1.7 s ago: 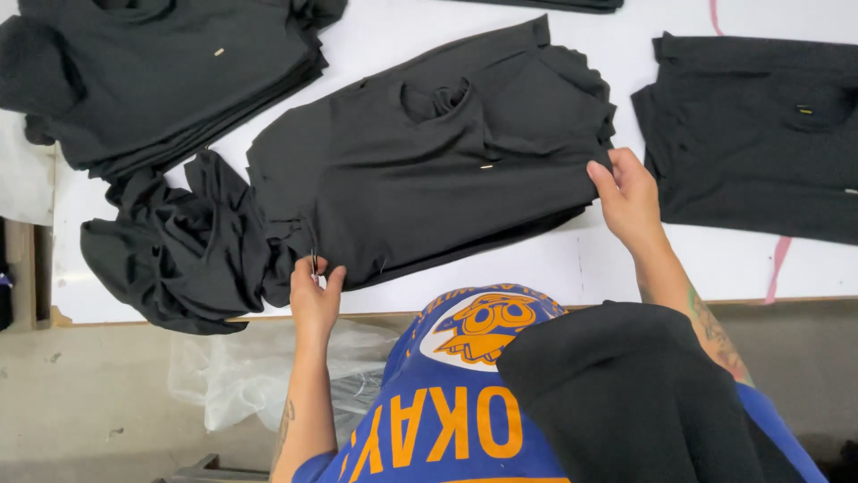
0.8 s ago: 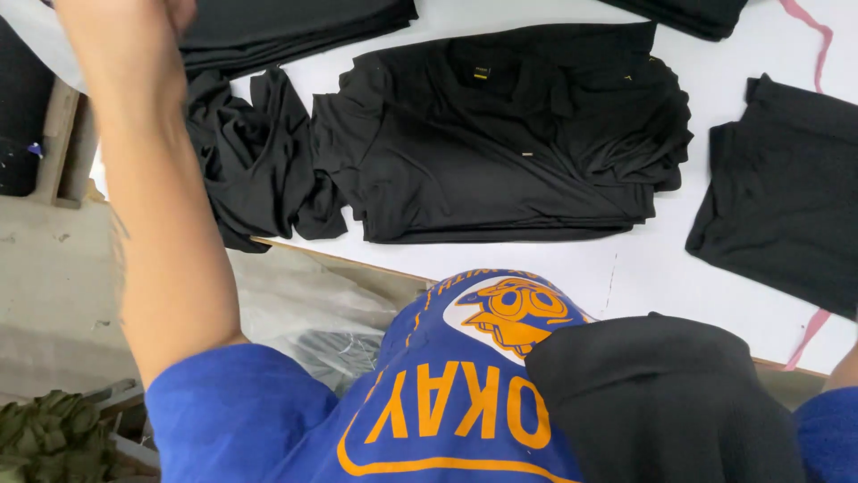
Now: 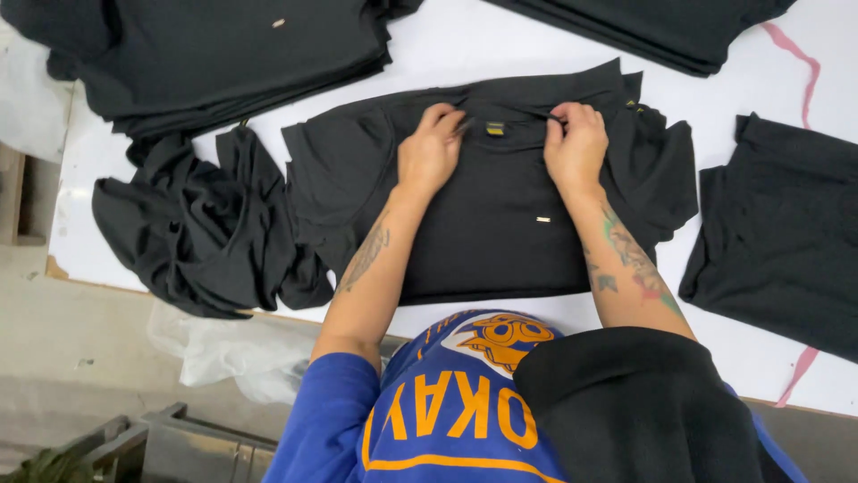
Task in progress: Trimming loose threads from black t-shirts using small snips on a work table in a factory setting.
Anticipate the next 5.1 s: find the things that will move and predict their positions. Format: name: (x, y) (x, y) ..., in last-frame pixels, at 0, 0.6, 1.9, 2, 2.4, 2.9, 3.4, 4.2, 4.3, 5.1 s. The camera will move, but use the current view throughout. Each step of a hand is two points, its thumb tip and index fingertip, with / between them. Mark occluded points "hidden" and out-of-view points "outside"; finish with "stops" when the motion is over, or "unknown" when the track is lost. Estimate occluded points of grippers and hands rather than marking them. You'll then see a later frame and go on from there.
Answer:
small metal thread snips: (464, 125) (540, 118) (520, 148) (519, 147) (547, 156) (532, 148) (540, 158) (538, 152) (532, 140) (543, 178)
black t-shirt with gold badge: (493, 201) (502, 194) (509, 197) stops
left hand: (462, 132)/(467, 119) (553, 122)/(561, 110) (535, 146)/(538, 139) (533, 148)/(536, 140) (532, 160)/(534, 152) (526, 159)/(529, 123) (529, 167)/(546, 142) (522, 165)/(544, 144) (519, 157)/(537, 135) (527, 167)/(530, 161)
right hand: (546, 121)/(566, 105) (573, 113)/(575, 99) (556, 141)/(555, 138) (556, 143)/(552, 142) (550, 149)/(547, 155) (548, 154)/(552, 145) (545, 162)/(548, 149) stops

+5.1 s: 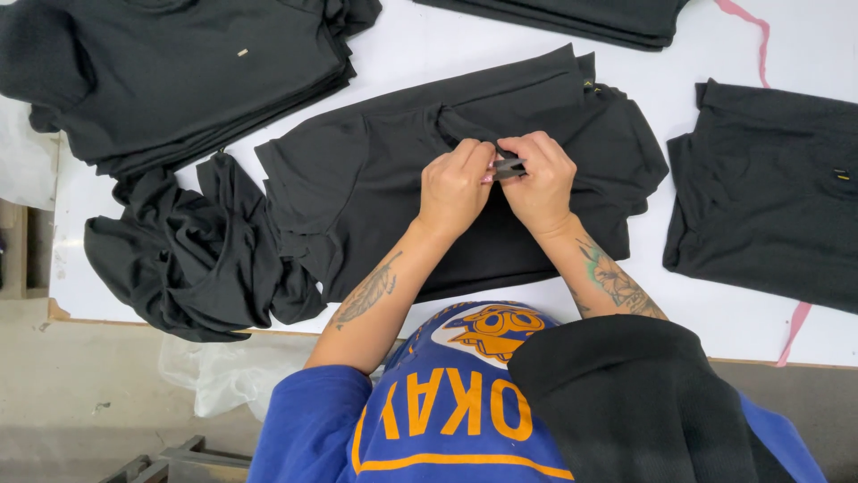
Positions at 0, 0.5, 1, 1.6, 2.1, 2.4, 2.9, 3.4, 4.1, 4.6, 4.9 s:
small metal thread snips: (505, 168) (479, 150) (483, 135) (470, 144) (486, 156) (489, 156) (492, 157) (492, 158) (491, 158) (483, 136) (503, 171)
left hand: (488, 159)/(490, 153) (488, 150)/(491, 143) (476, 143)/(475, 135) (487, 146)/(489, 138) (476, 162)/(489, 140) (476, 164)/(491, 144) (480, 165)/(493, 148) (483, 165)/(491, 150) (480, 164)/(489, 148) (483, 156)/(488, 132) (492, 159)/(504, 153)
right hand: (504, 148)/(501, 144) (505, 142)/(501, 140) (503, 144)/(504, 143) (506, 146)/(504, 141) (502, 154)/(503, 148) (503, 156)/(503, 148) (497, 159)/(497, 150) stops

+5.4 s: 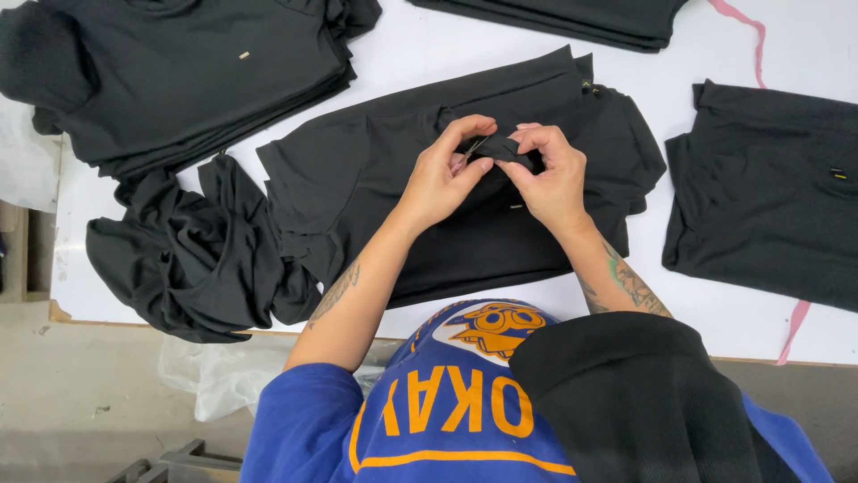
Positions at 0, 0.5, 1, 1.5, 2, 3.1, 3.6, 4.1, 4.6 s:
small metal thread snips: (473, 148) (463, 143) (468, 145) (465, 146) (460, 149) (487, 162) (476, 136) (492, 154) (496, 152)
left hand: (487, 159)/(489, 124) (483, 148)/(487, 138) (492, 155)/(492, 143) (493, 153)/(497, 141) (492, 152)/(497, 141) (484, 158)/(487, 151) (479, 153)/(467, 131) (494, 166)/(485, 145) (496, 163)/(489, 143)
right hand: (499, 156)/(525, 152) (504, 147)/(504, 141) (503, 153)/(505, 147) (507, 155)/(506, 149) (504, 154)/(504, 146) (500, 153)/(497, 154) (507, 147)/(509, 140) stops

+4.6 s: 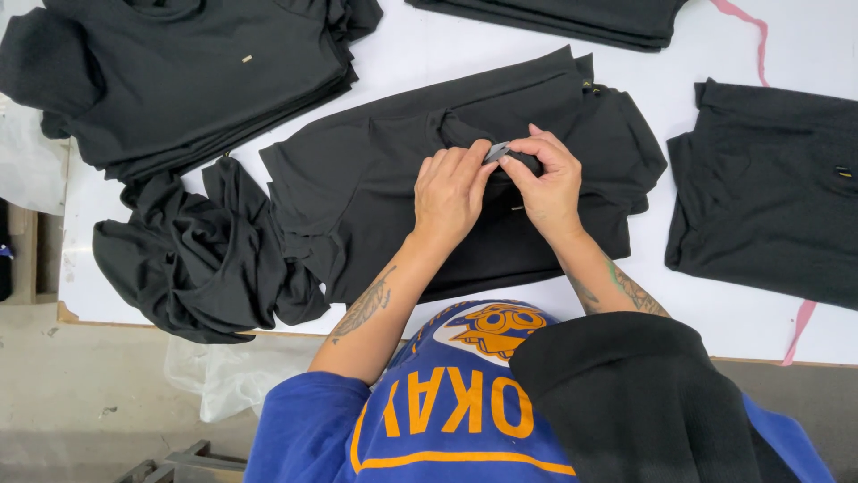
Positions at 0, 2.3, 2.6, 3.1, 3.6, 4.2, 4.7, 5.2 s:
small metal thread snips: (495, 153) hidden (663, 264) (659, 270) (657, 265) (655, 265) (681, 255) outside
black t-shirt with gold badge: (480, 197) outside (848, 220) outside (836, 218) (851, 213) (852, 214) outside
left hand: (495, 165)/(488, 144) (717, 208)/(747, 204) (666, 268)/(674, 265) (662, 271)/(668, 269) (661, 267)/(664, 268) (659, 266)/(662, 268) (684, 255)/(686, 251) outside

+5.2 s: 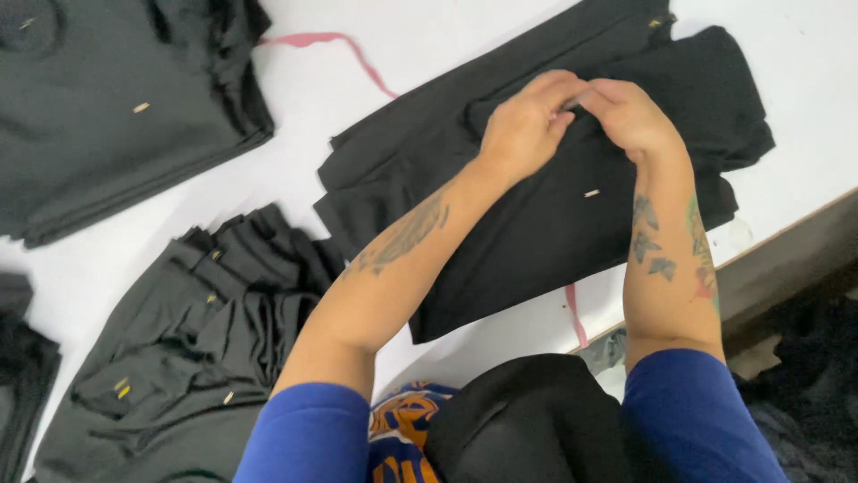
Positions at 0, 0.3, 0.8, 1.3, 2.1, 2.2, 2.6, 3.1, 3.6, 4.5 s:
small metal thread snips: (568, 105) (563, 94) (560, 90) (543, 81) (539, 121) (543, 114) (542, 106) (544, 106) (535, 128) (564, 138)
black t-shirt with gold badge: (550, 188) (559, 180) (563, 177) (554, 179) stops
left hand: (560, 117)/(583, 99) (567, 100)/(576, 87) (571, 98)/(572, 107) (554, 110)/(553, 92) (555, 111)/(557, 108) (554, 110)/(557, 114) (545, 118)/(550, 123) (552, 110)/(555, 116) (545, 121)/(551, 128) (554, 139)/(563, 131)
right hand: (585, 89)/(586, 107) (587, 81)/(580, 103) (592, 79)/(584, 87) (576, 97)/(576, 108) (564, 99)/(569, 104) (564, 102)/(570, 106) (566, 99)/(570, 101) (564, 101)/(570, 109) (568, 97)/(576, 108) (568, 93)/(574, 108)

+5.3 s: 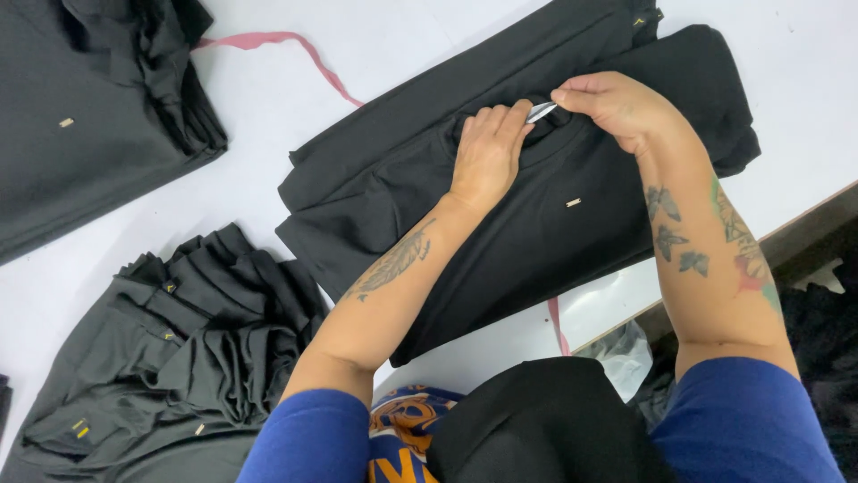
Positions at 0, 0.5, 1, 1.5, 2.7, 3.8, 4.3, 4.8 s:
small metal thread snips: (540, 111) (430, 141) outside (79, 470) outside (120, 471) hidden hidden
black t-shirt with gold badge: (530, 197) (526, 195) (512, 165) (504, 171) stops
black t-shirt with gold badge: (162, 421) (162, 421) (162, 421) (191, 425) (176, 480) (208, 407) (186, 442) (206, 390)
left hand: (529, 124)/(531, 107) (428, 163)/(422, 130) outside (82, 470)/(46, 475) outside (138, 460)/(139, 449) unknown
right hand: (552, 96)/(548, 106) (536, 124)/(545, 103) (484, 121)/(460, 97) (111, 452)/(75, 422) outside outside outside outside

